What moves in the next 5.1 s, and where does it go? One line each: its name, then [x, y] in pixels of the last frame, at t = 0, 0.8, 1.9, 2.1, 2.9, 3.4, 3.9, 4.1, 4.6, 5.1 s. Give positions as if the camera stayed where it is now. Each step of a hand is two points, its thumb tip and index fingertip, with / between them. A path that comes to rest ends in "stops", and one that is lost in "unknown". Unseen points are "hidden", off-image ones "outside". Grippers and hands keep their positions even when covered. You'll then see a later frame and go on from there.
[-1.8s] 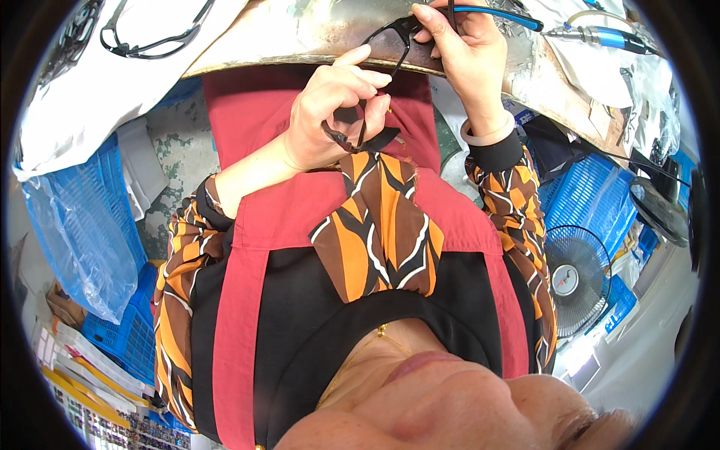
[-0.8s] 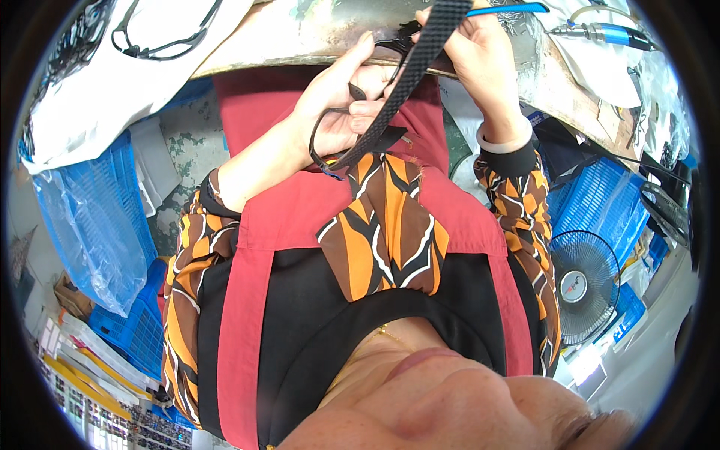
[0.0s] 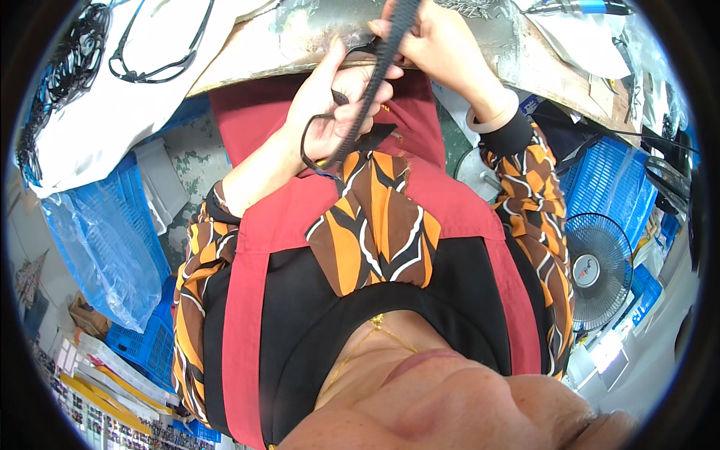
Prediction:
blue and black electric screwdriver: [587, 7] [593, 6] [574, 16] [581, 21] [600, 48] [557, 37] [575, 44] [578, 46] [580, 50] [552, 19]
black eyeglass frame: [340, 103] [288, 52] [360, 121] [362, 116] [371, 111] [373, 110] [375, 111] [376, 112] [373, 119] [362, 114]
blue and black temple arm: [382, 67] [388, 102] [217, 109] [217, 98] [233, 90] [237, 90] [237, 91] [236, 92] [227, 99] [234, 116]
left hand: [330, 39]/[395, 72] outside [392, 71]/[409, 93] [393, 68]/[411, 89] [395, 60]/[416, 83] [399, 63]/[419, 85] [399, 62]/[419, 86] [400, 64]/[422, 88] [399, 67]/[423, 98] [389, 60]/[407, 88]
right hand: outside outside outside outside [566, 9]/[579, 3] [520, 5]/outside [539, 10]/outside [541, 9]/outside [544, 17]/[574, 5] outside

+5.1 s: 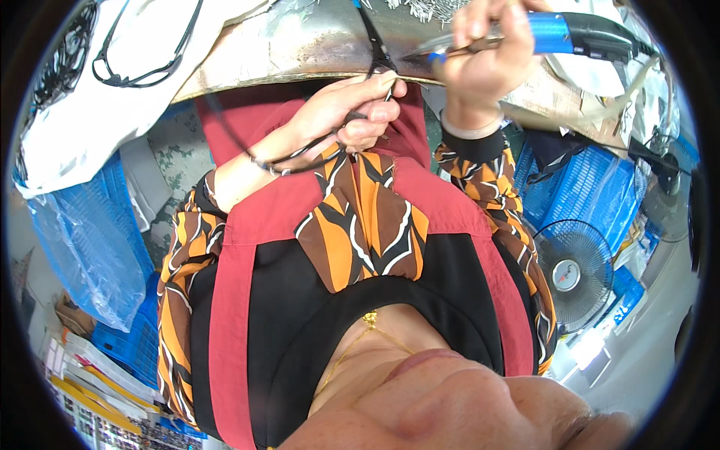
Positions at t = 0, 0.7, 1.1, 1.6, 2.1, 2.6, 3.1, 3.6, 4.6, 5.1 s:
blue and black electric screwdriver: [548, 33] [545, 23] [557, 22] [540, 15] [559, 51] [594, 31] stops
black eyeglass frame: [349, 119] [342, 106] [341, 106] [341, 109] [279, 143] [139, 217] [133, 82] [143, 45] [142, 65] [142, 65]
blue and black temple arm: [363, 13] [451, 102] [450, 103] [448, 106] [437, 83] hidden hidden hidden hidden hidden
blue and black temple arm: [219, 118] [403, 205] [405, 207] [410, 205] [395, 244] hidden hidden hidden hidden hidden
left hand: [379, 65]/[395, 94] [367, 116]/[371, 104] [367, 117]/[372, 110] [368, 115]/[373, 112] [345, 199]/[334, 130] [188, 192]/[167, 198] [186, 70]/[154, 72] [200, 41]/outside unknown
right hand: outside outside outside outside [529, 47]/[537, 15] outside unknown

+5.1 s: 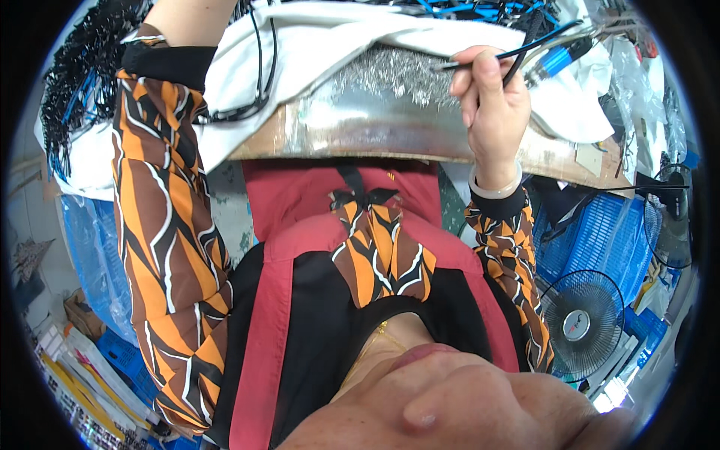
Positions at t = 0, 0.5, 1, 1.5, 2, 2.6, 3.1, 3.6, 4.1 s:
blue and black electric screwdriver: [555, 62] [555, 62] [555, 62] [555, 62] [555, 62] [555, 62] [555, 62] [555, 62] [535, 94]
black eyeglass frame: hidden hidden [365, 180] [366, 183] [343, 137] [346, 159] [343, 148] [296, 112] [351, 194]
blue and black temple arm: [518, 51] [452, 84] [467, 103] [446, 96] [301, 120] [399, 138] [346, 132] [430, 125] [237, 211]
blue and black temple arm: [515, 65] [446, 88] [466, 96] [442, 101] [482, 108] [420, 98] [409, 96] [392, 100] [370, 105]
right hand: [479, 51]/[452, 51] [419, 106]/[419, 100] [419, 90]/[421, 87] [400, 94]/[406, 92] [459, 72]/[445, 75] [406, 83]/[416, 72] [404, 84]/[410, 69] [556, 72]/[577, 73] [531, 53]/[520, 52]

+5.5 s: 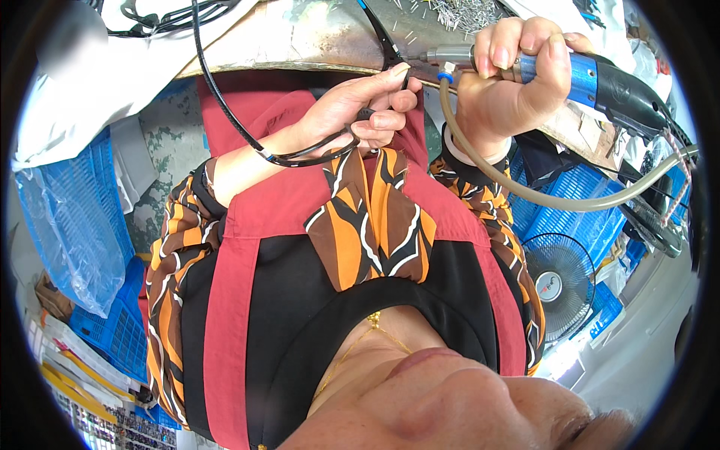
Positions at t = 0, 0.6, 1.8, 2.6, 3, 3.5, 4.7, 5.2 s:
blue and black electric screwdriver: [578, 79] [564, 46] [572, 22] [562, 9] [554, 58] [591, 46] stops
black eyeglass frame: [363, 116] [362, 122] [341, 81] [357, 91] [335, 98] [131, 163] [150, 64] [150, 64]
blue and black temple arm: [209, 79] [235, 142] [404, 187] [426, 184] [421, 171] hidden hidden hidden
blue and black temple arm: [369, 13] [372, 13] [447, 89] [456, 94] [440, 80] hidden hidden hidden
left hand: [393, 63]/[415, 90] [391, 62]/[406, 91] [374, 97]/[380, 89] [382, 101]/[389, 103] [375, 139]/[374, 84] [197, 147]/[168, 149] unknown
right hand: [558, 50]/[568, 41] outside/[531, 3] outside outside [539, 39]/[532, 19] [582, 40]/[619, 62] unknown

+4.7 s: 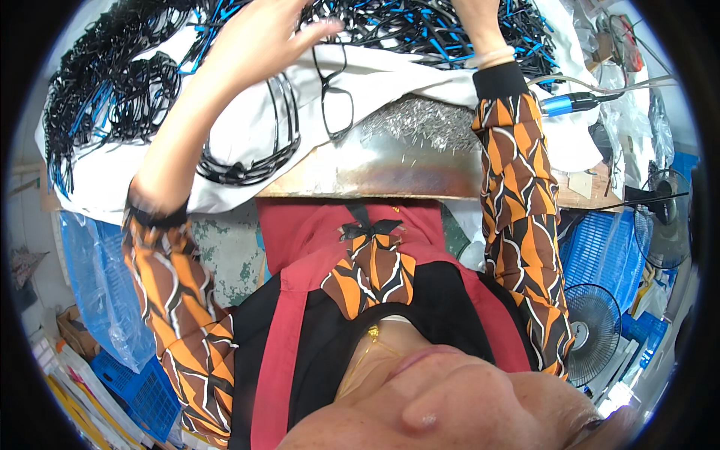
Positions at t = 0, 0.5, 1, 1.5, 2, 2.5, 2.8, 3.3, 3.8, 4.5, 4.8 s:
blue and black electric screwdriver: [557, 106] [557, 106] [557, 106] [557, 106] [557, 106] [557, 106] [557, 106] [557, 106] [557, 106] [514, 94] [491, 116]
black eyeglass frame: hidden hidden [318, 137] [341, 172] [357, 196] [335, 176] [340, 200] [347, 216] [350, 213] [309, 164] [339, 214]
blue and black temple arm: hidden hidden [439, 91] [433, 142] [442, 144] [451, 173] [457, 195] [372, 191] [395, 204] [416, 188] [217, 218]
blue and black temple arm: hidden hidden [460, 99] [428, 147] [436, 148] [424, 140] [434, 147] [397, 144] [396, 147] [359, 143] [341, 142]
right hand: outside outside [416, 100]/[414, 93] [400, 157]/[401, 153] [400, 138]/[403, 138] [404, 129]/[407, 130] [402, 135]/[404, 132] [380, 147]/[385, 140] [381, 145]/[384, 140] [508, 77]/[536, 75] [491, 88]/[495, 83]

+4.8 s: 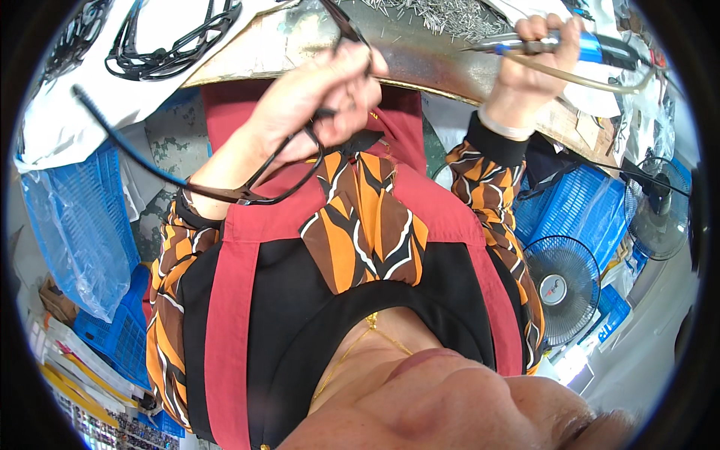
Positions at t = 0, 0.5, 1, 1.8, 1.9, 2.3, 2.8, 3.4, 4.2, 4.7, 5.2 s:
blue and black electric screwdriver: [583, 47] [532, 6] [546, 46] [504, 15] [516, 5] outside outside outside outside outside outside
black eyeglass frame: [318, 117] [340, 116] [349, 111] [332, 106] [320, 111] [290, 87] [308, 99] [309, 103] [305, 102] [306, 107] [319, 92]
blue and black temple arm: [133, 152] [207, 97] [209, 87] [198, 79] [212, 173] [364, 176] [385, 189] [387, 188] [385, 179] [385, 181] [406, 159]
blue and black temple arm: [332, 9] [346, 11] [344, 13] [339, 8] [316, 8] [390, 72] [412, 86] [412, 85] [405, 78] [406, 81] [366, 94]
left hand: [350, 45]/[372, 66] [374, 68]/[393, 92] [374, 59]/[397, 88] [360, 55]/[383, 83] [342, 43]/[366, 66] [330, 78]/[322, 64] [343, 99]/[339, 95] [346, 110]/[348, 115] [341, 112]/[340, 114] [342, 114]/[339, 118] [353, 134]/[341, 84]
right hand: [575, 10]/[576, 7] outside [527, 10]/outside outside outside outside outside outside outside outside outside

